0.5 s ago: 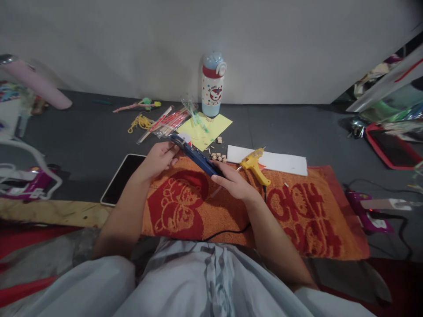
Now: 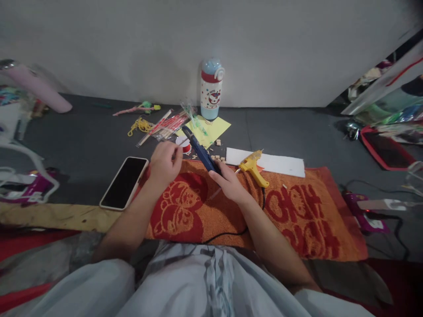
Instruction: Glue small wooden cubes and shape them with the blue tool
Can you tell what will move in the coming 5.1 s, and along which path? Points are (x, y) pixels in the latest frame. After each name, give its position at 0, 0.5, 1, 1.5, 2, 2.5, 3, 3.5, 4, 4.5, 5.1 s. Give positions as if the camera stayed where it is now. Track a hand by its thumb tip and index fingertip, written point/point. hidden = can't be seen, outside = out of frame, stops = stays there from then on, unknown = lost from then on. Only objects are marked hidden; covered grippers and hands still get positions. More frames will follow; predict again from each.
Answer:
blue cutting tool: (201, 152) (198, 151) (196, 152) (197, 149) (196, 155) (196, 155) (199, 156) (197, 160) (196, 164) (194, 160) (196, 159)
thin wooden stick: (182, 143) (166, 143) (164, 146) (166, 146) (179, 145) (179, 148) (178, 150) hidden hidden hidden hidden
left hand: (181, 148)/(181, 155) (209, 167)/(209, 159) (209, 168)/(204, 160) (202, 162)/(202, 162) (176, 150)/(181, 151) (181, 150)/(185, 154) (187, 149)/(186, 153) (185, 151)/(183, 147) (180, 156)/(179, 150) (184, 151)/(180, 151) (189, 150)/(182, 157)
right hand: (208, 170)/(207, 162) (205, 174)/(198, 164) (202, 175)/(197, 165) (204, 170)/(200, 163) (204, 175)/(203, 163) (203, 177)/(205, 163) (212, 179)/(209, 162) (211, 182)/(206, 163) (211, 186)/(203, 165) (207, 185)/(205, 164) (204, 183)/(207, 165)

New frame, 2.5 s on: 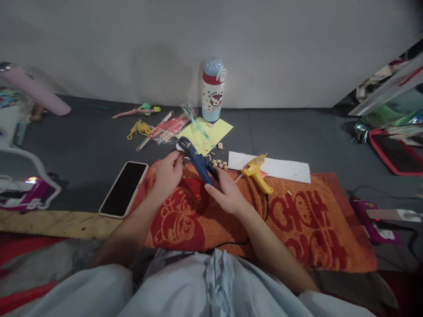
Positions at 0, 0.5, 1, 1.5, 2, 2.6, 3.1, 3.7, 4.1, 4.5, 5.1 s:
blue cutting tool: (198, 161) (201, 162) (199, 166) (198, 171) (196, 166) (198, 165) (198, 166) (199, 174) (199, 174) (198, 165) (199, 166)
left hand: (182, 156)/(187, 160) (189, 156)/(187, 159) (187, 158)/(185, 153) (182, 164)/(180, 156) (185, 158)/(181, 156) (191, 156)/(183, 163) (186, 156)/(182, 163) (184, 162)/(182, 154) (185, 161)/(182, 155) (186, 155)/(184, 160) (184, 154)/(183, 159)
right hand: (205, 185)/(207, 169) (215, 188)/(211, 168) (214, 190)/(209, 169) (214, 196)/(205, 171) (209, 194)/(207, 169) (206, 190)/(209, 170) (208, 192)/(207, 169) (210, 197)/(202, 178) (210, 197)/(201, 178) (207, 192)/(210, 168) (209, 193)/(210, 169)

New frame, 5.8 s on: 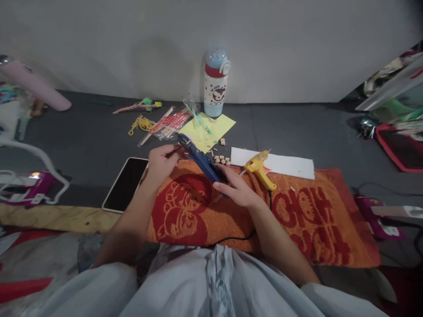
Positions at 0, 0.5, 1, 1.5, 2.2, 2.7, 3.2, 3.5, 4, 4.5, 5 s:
thin wooden stick: (177, 150) (179, 150) (179, 150) (178, 151) (179, 149) (174, 143) (166, 149) (165, 148) (169, 142) stops
left hand: (183, 150)/(187, 149) (183, 151)/(187, 146) (182, 151)/(187, 149) (182, 151)/(187, 152) (182, 150)/(187, 152) (203, 160)/(200, 168) (211, 171)/(209, 161) (211, 172)/(208, 163) stops
right hand: (212, 184)/(210, 164) (213, 182)/(210, 164) (213, 182)/(209, 165) (214, 182)/(208, 164) (212, 181)/(208, 165) (211, 176)/(209, 161) (206, 182)/(202, 166) (203, 184)/(199, 168) stops

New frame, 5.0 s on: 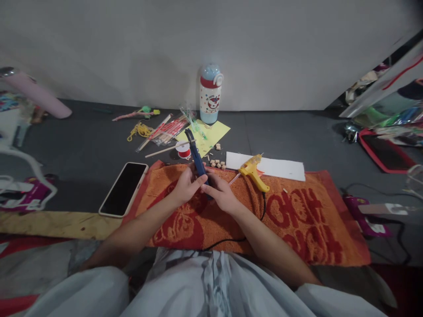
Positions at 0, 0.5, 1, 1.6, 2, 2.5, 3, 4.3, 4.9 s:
thin wooden stick: (166, 150) (165, 150) (182, 149) (181, 151) (180, 152) (178, 152) stops
left hand: (209, 176)/(205, 166) (208, 174)/(204, 164) (179, 156)/(181, 153) (177, 156)/(182, 156) (174, 156)/(181, 151) (180, 154)/(182, 154) (182, 153)/(185, 155) (176, 153)/(182, 149) (177, 153)/(182, 150)
right hand: (200, 185)/(197, 174) (200, 184)/(197, 173) (203, 183)/(204, 173) (201, 185)/(202, 177) (203, 191)/(201, 178) (206, 193)/(201, 173) (204, 190)/(207, 169) (206, 184)/(203, 172) (205, 185)/(206, 169)

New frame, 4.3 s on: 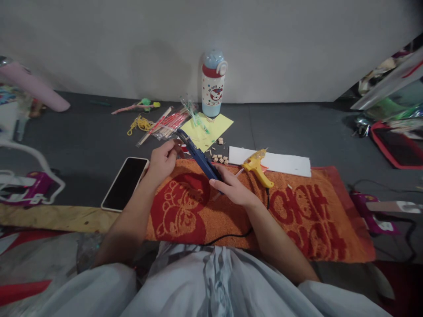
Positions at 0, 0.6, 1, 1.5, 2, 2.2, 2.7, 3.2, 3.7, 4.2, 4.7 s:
blue cutting tool: (198, 156) (198, 156) (198, 156) (198, 157) (197, 158) (197, 158) (201, 154) (202, 147) stops
thin wooden stick: (178, 145) (177, 145) (177, 145) (176, 148) (175, 153) (175, 153) (182, 142) (171, 140) stops
left hand: (177, 147)/(184, 144) (178, 147)/(184, 144) (178, 147)/(184, 146) (179, 148)/(185, 147) (180, 149)/(182, 153) (180, 149)/(180, 156) (180, 145)/(181, 143) (205, 163)/(205, 163) (209, 167)/(210, 164) stops

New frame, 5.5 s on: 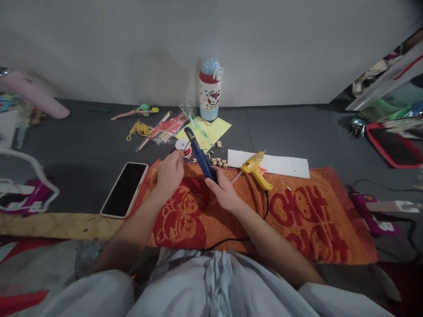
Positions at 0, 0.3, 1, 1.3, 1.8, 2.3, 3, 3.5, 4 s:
left hand: (183, 156)/(186, 159) (187, 157)/(191, 161) (194, 155)/(191, 162) (192, 154)/(188, 158) (181, 153)/(185, 153) (183, 152)/(185, 159) (188, 154)/(185, 157) (178, 153)/(181, 150) (175, 154)/(181, 151)

